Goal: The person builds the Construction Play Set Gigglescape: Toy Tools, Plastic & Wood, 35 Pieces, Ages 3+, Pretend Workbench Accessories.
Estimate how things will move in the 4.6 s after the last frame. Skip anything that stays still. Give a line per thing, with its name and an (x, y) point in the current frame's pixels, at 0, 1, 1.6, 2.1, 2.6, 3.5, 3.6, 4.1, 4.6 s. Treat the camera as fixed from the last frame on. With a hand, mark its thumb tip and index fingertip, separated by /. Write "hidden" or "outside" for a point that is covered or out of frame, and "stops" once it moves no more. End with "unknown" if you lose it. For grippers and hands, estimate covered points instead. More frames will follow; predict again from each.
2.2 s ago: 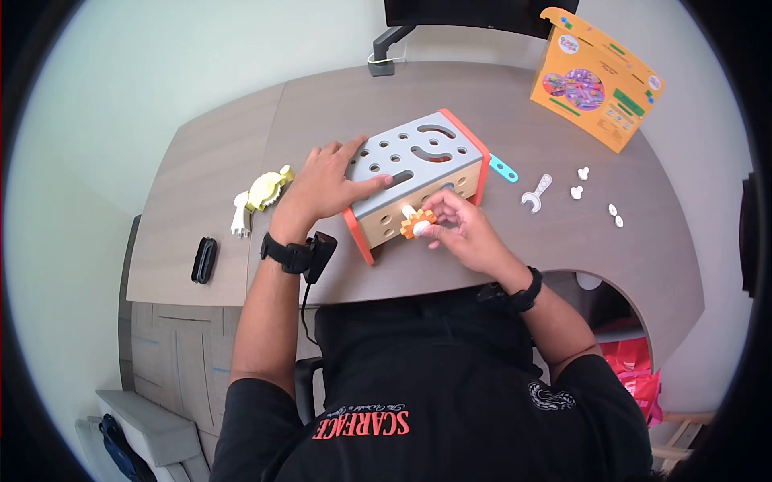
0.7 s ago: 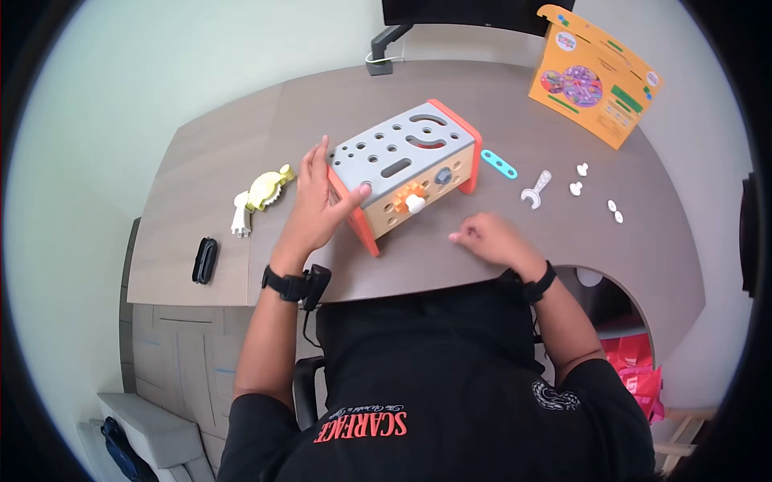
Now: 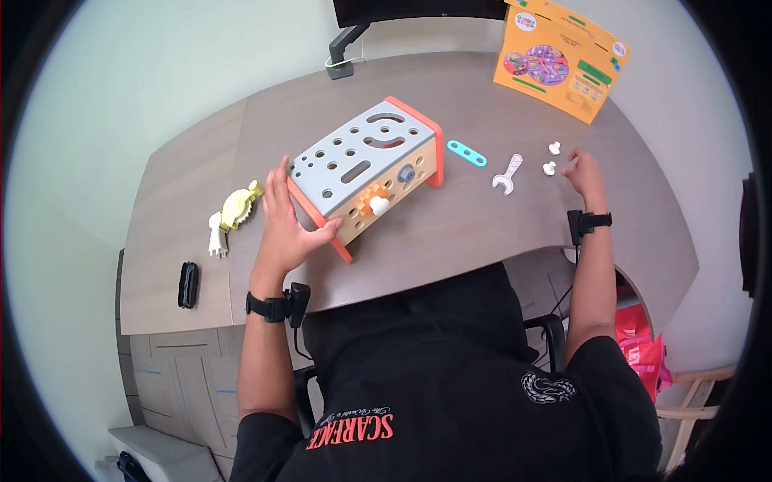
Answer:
wooden toy workbench: (365, 172) (361, 174) (346, 174) (346, 174) (351, 177) (361, 167) (360, 167) (351, 161) (340, 149)
orange gear with white bolt: (375, 202) (375, 202) (375, 202) (375, 202) (375, 202) (374, 201) (370, 202) (311, 170) (284, 162)
white toy bolt: (549, 167) (533, 154) (446, 154) (337, 216) (270, 204) (281, 192) (280, 193) (310, 187) (340, 183)
left hand: (338, 223)/(287, 158) (337, 225)/(284, 160) (303, 214)/(273, 180) (342, 222)/(339, 195) (270, 210)/(265, 198) (349, 244)/(280, 191) (357, 241)/(278, 194) (306, 232)/(308, 189) (299, 228)/(322, 190)
right hand: (562, 170)/(571, 164) (529, 147)/(529, 151) (461, 155)/(458, 148) (366, 219)/(362, 203) (411, 132)/(423, 102) (431, 181)/(424, 162) (431, 183)/(423, 163) (431, 162)/(439, 116) (551, 150)/(554, 133)

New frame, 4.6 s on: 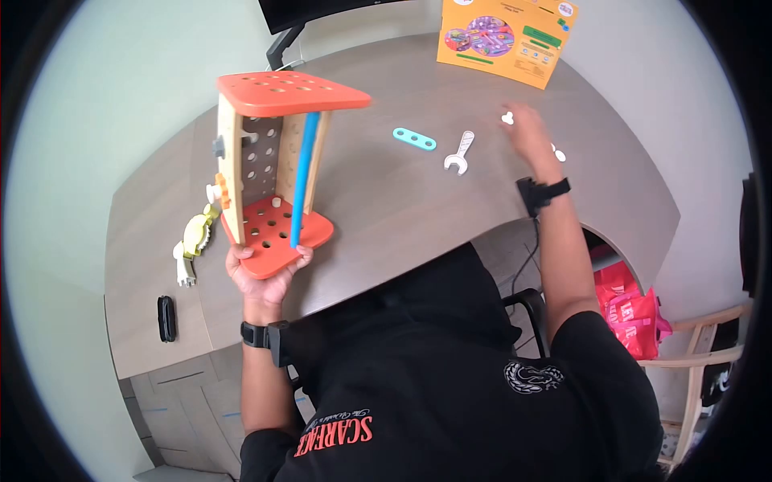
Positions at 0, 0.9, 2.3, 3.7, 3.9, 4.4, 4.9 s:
white toy nut: (552, 147) (409, 170) (286, 208) (276, 205) stops
left hand: (248, 252)/(267, 209) (240, 259)/(271, 216) (257, 259)/(283, 219) (248, 263)/(272, 217) stops
right hand: (503, 122)/(504, 104) (412, 178)/(400, 161) (296, 207)/(291, 203) (289, 203)/(284, 196) (291, 203)/(282, 197) (281, 200)/(280, 191) (292, 205)/(276, 193)

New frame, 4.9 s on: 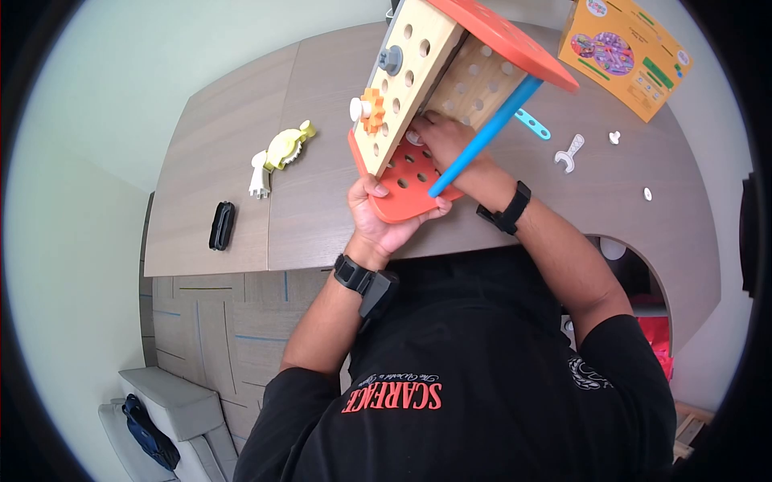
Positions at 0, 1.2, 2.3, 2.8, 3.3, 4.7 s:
wooden toy workbench: (434, 94) (401, 76) (445, 126) (444, 140) (450, 144) (463, 147)
orange gear with white bolt: (368, 110) (326, 106) (440, 175) (436, 185) (446, 190) (447, 192)
white toy bolt: (614, 137) (614, 137) (614, 137) (614, 137) (614, 137) (563, 109)
left hand: (381, 192)/(417, 146) (345, 190)/(352, 124) (383, 191)/(327, 108) (389, 188)/(348, 120) (398, 198)/(357, 131) (433, 148)/(408, 100)
right hand: (428, 143)/(414, 125) (516, 144)/(496, 126) (518, 173)/(533, 131) (516, 179)/(523, 136) (524, 180)/(528, 148) (566, 120)/(569, 110)

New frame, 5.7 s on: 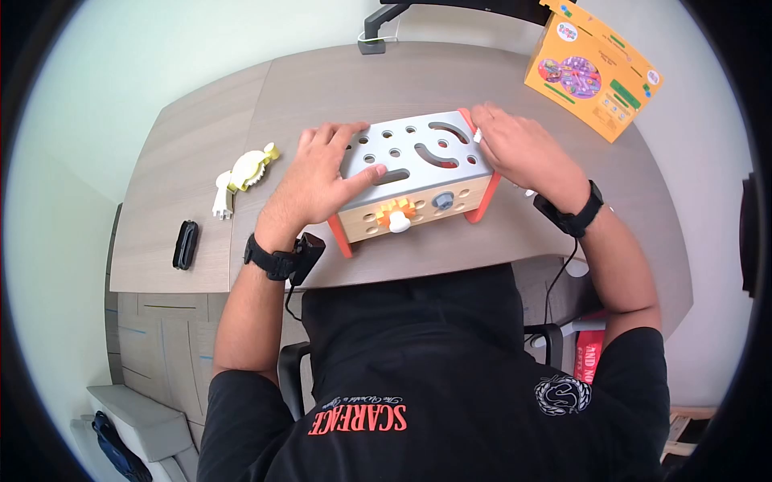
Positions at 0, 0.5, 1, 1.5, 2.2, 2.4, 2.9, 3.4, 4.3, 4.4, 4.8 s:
white toy bolt: (479, 136) (471, 142) (475, 151) (474, 147) stops
yellow toy circular saw: (245, 174) (245, 174) (245, 174) (245, 174) (245, 174) (245, 174) (245, 174) (245, 174) (243, 146) (231, 109) (319, 102)
right hand: (484, 138)/(481, 119) (481, 146)/(467, 130) (476, 167)/(477, 142) (446, 143)/(471, 121) (462, 155)/(493, 140) (477, 156)/(479, 144) (465, 143)/(486, 139) (461, 144)/(487, 138) (428, 192)/(418, 176) stops

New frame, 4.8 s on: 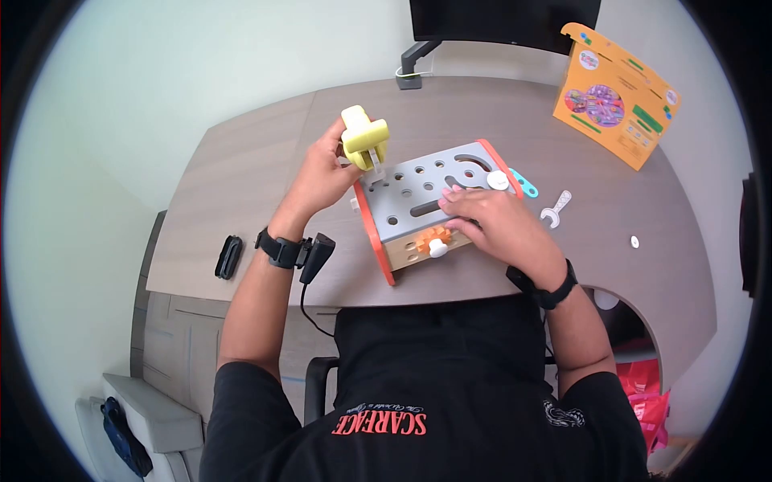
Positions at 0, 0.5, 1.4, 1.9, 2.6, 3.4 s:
yellow toy circular saw: (363, 139) (381, 168) (383, 165) (386, 167) (384, 192) (383, 168)
teal three-hole strip: (525, 183) (525, 183) (530, 153) (403, 218) (381, 216) (381, 216)
left hand: (365, 160)/(369, 123) (378, 176)/(384, 139) (374, 177)/(380, 138) (359, 182)/(383, 138) (338, 183)/(379, 138) (242, 248)/(215, 235)
right hand: (454, 225)/(448, 207) (451, 227)/(448, 208) (537, 167)/(540, 154) (417, 237)/(410, 213) (445, 242)/(408, 228) (491, 234)/(472, 220)

